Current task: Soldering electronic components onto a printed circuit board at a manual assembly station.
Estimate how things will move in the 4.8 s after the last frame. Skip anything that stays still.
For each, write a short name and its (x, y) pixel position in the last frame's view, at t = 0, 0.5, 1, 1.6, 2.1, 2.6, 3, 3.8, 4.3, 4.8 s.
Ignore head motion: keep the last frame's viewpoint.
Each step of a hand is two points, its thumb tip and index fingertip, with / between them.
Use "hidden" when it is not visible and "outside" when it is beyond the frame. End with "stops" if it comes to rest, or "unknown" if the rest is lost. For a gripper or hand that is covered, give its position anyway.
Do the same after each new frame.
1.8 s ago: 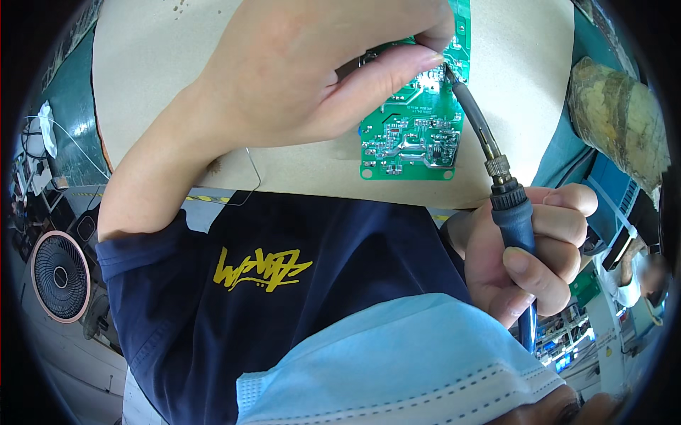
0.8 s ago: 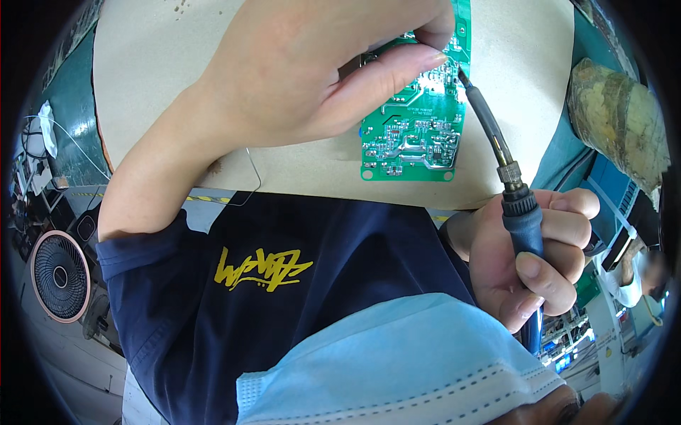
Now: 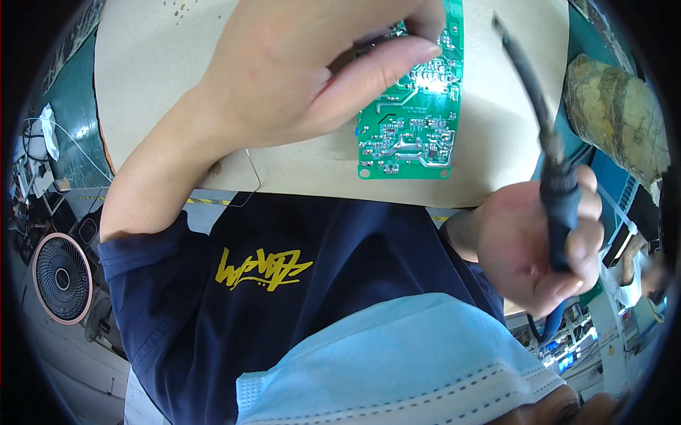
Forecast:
blue-handled soldering iron: (558, 183) (520, 52) (618, 140) (622, 150) (605, 128) (607, 125) (608, 113) (606, 104) (555, 67) (476, 18)
green circuit board: (413, 87) (384, 60) (393, 30) hidden hidden hidden hidden hidden hidden hidden
green circuit board: hidden hidden hidden hidden hidden hidden hidden hidden (267, 61) (392, 105)
thin solder wire: (255, 170) (246, 172) (245, 179) outside outside (138, 43) (171, 7) hidden hidden hidden
left hand: (411, 47)/(418, 32) (304, 8)/(291, 26) (325, 50)/outside unknown
right hand: (566, 298)/(577, 247) (531, 190)/(521, 71) (584, 235)/(620, 171) (587, 236)/(623, 176) (583, 237)/(610, 163) (587, 235)/(618, 172) (591, 220)/(613, 155) (597, 198)/(609, 127) (524, 165)/(537, 81) (421, 109)/(450, 48)

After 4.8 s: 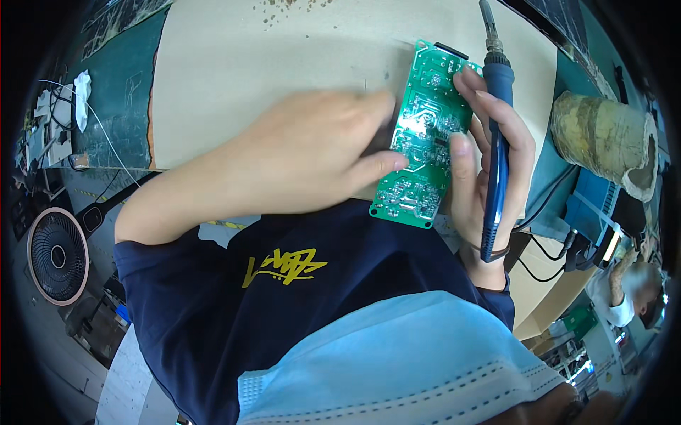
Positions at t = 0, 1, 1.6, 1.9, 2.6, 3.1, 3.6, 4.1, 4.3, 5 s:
blue-handled soldering iron: (498, 74) (512, 56) (503, 56) (499, 58) (488, 51) (488, 50) (529, 78) (565, 151) (548, 174) (505, 174)
green circuit board: (428, 133) (447, 143) (447, 143) (447, 143) (447, 143) (447, 143) (441, 133) (437, 105) (434, 105) (419, 111)
thin solder wire: hidden (267, 86) (276, 78) (272, 84) (271, 87) (272, 81) (269, 145) (281, 161) (276, 160) (289, 144)
left hand: (390, 153)/(380, 115) outside outside outside outside outside (408, 134)/(410, 117) (395, 169)/(429, 128) (411, 125)/(429, 88) (408, 75)/(415, 70)
right hand: (457, 133)/(480, 93) (559, 121)/(541, 74) (555, 121)/(532, 71) (546, 108)/(533, 70) (532, 101)/(518, 62) (527, 93)/(517, 58) (579, 143)/(558, 85) (594, 230)/(590, 166) (577, 241)/(578, 201) (538, 246)/(530, 198)

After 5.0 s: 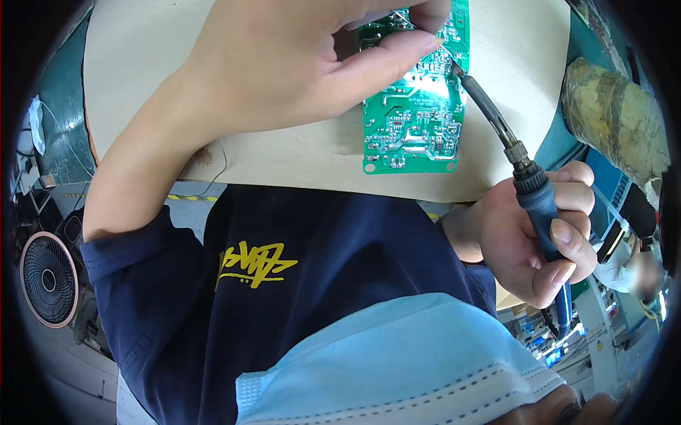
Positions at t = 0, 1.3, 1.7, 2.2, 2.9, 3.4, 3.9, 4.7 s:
blue-handled soldering iron: (532, 185) (537, 175) (534, 173) (532, 173) (539, 178) (521, 183) (514, 173) (574, 59)
green circuit board: (417, 83) (420, 77) (417, 76) (414, 75) (414, 74) (412, 75) (409, 70) (405, 60)
thin solder wire: (225, 159) (222, 148) (222, 147) (218, 146) (219, 140) (217, 143) (214, 136) (208, 142)
left hand: (405, 34)/(420, 27) (404, 27)/(423, 17) (379, 16)/(396, 9) (401, 30)/(422, 20) (398, 26)/(415, 17) (397, 29)/(416, 18) (382, 19)/(397, 6) outside
right hand: (557, 281)/(562, 229) (565, 272)/(571, 215) (564, 268)/(569, 215) (562, 270)/(568, 218) (560, 271)/(570, 220) (535, 286)/(543, 237) (530, 280)/(535, 227) (556, 197)/(588, 90)

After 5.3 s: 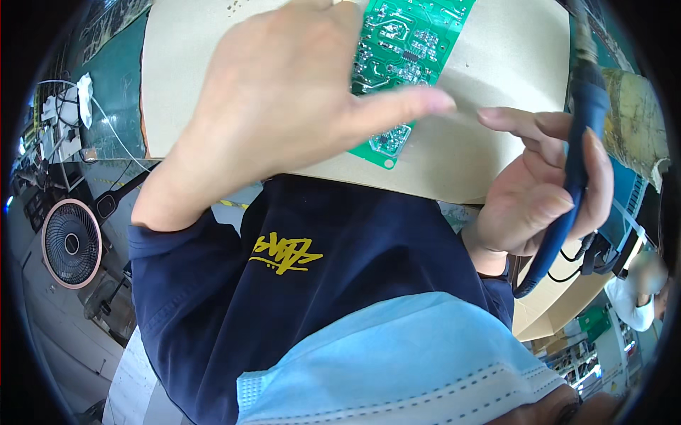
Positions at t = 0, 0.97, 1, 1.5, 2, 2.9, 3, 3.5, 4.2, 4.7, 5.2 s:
blue-handled soldering iron: (587, 96) (625, 148) (625, 147) (614, 130) (617, 130) (584, 85) (574, 84) (662, 238) (639, 191) (645, 253) (592, 109)
green circuit board: hidden hidden hidden hidden hidden hidden hidden outside (388, 62) (362, 66) (372, 64)
thin solder wire: (281, 48) outside outside outside outside (218, 21) (233, 22) (165, 167) (209, 107) (270, 50) (236, 128)
right hand: (562, 223)/(592, 120) (585, 242)/(620, 184) (585, 242)/(619, 184) (583, 237)/(616, 173) (592, 217)/(623, 162) (578, 188)/(596, 119) (573, 185)/(592, 117) (615, 267)/(646, 255) (595, 270)/(642, 230) (613, 275)/(642, 250) (642, 205)/(635, 107)

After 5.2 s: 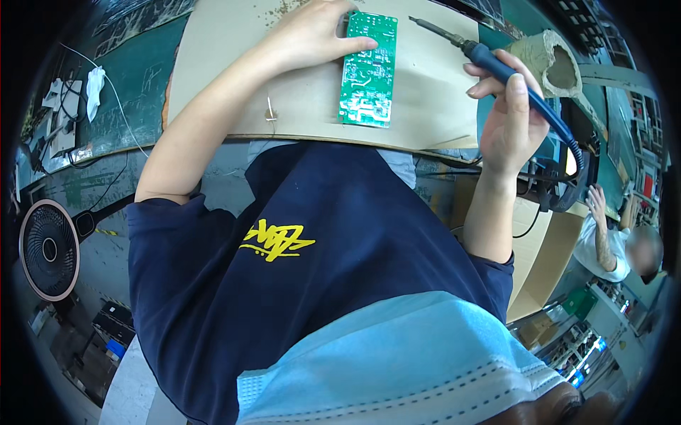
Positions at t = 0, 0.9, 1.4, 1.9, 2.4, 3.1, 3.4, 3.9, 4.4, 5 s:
blue-handled soldering iron: (481, 56) (449, 40) outside (414, 13) (411, 15) (409, 14) (408, 14) (414, 17) (461, 29) (449, 90)
green circuit board: (369, 70) (382, 78) (382, 78) (382, 78) (382, 78) (382, 78) (382, 78) (382, 78) (377, 84) (372, 77)
thin solder wire: (271, 110) (264, 116) (269, 93) (280, 54) (281, 57) (281, 56) (281, 56) (282, 54) (279, 70) (266, 138)
left hand: (365, 41)/(353, 6) outside outside outside outside outside outside outside (374, 50)/(374, 38) (359, 123)/(371, 98)
right hand: (517, 77)/(501, 49) (477, 63)/(467, 38) (475, 14)/(456, 1) (442, 22)/(431, 16) (440, 22)/(429, 15) (438, 23)/(425, 18) (435, 23)/(425, 18) (444, 28)/(430, 21) (505, 61)/(481, 36) (479, 127)/(464, 99)

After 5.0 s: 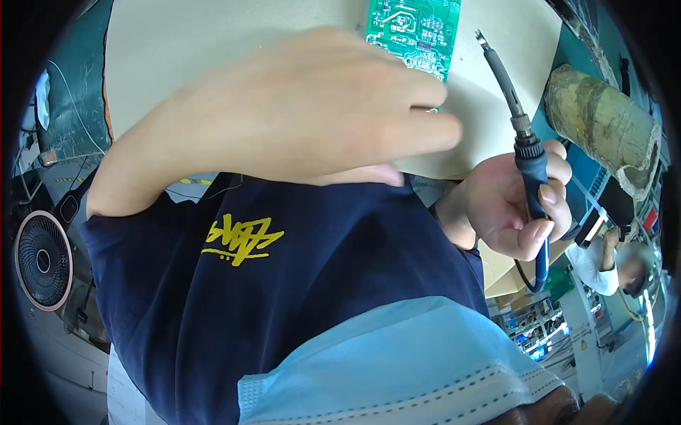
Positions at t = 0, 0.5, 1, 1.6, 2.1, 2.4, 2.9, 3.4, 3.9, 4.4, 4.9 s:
blue-handled soldering iron: (530, 154) (493, 151) (473, 164) (471, 161) (474, 160) (474, 160) (475, 160) (476, 159) (481, 162) (481, 162) (467, 162)
green circuit board: (410, 53) (400, 67) (394, 71) stops
thin solder wire: (236, 185) (246, 113) (245, 119) (243, 121) (246, 118) (245, 118) (242, 118) (243, 119) (243, 119) (245, 116) (240, 121)
left hand: (381, 154)/(409, 125) (386, 3)/outside (383, 25)/(388, 26) (381, 32)/(387, 31) (385, 31)/(391, 32) (386, 36)/(397, 36) (383, 36)/(394, 34) (384, 36)/(394, 33) (385, 36)/(394, 36) (380, 31)/(390, 30) (382, 34)/(391, 41)
right hand: (539, 233)/(544, 188) (504, 241)/(504, 193) (486, 251)/(485, 206) (484, 247)/(482, 199) (486, 245)/(485, 199) (487, 245)/(483, 199) (490, 244)/(485, 200) (489, 241)/(487, 197) (490, 247)/(490, 203) (488, 250)/(488, 207) (476, 251)/(471, 207)

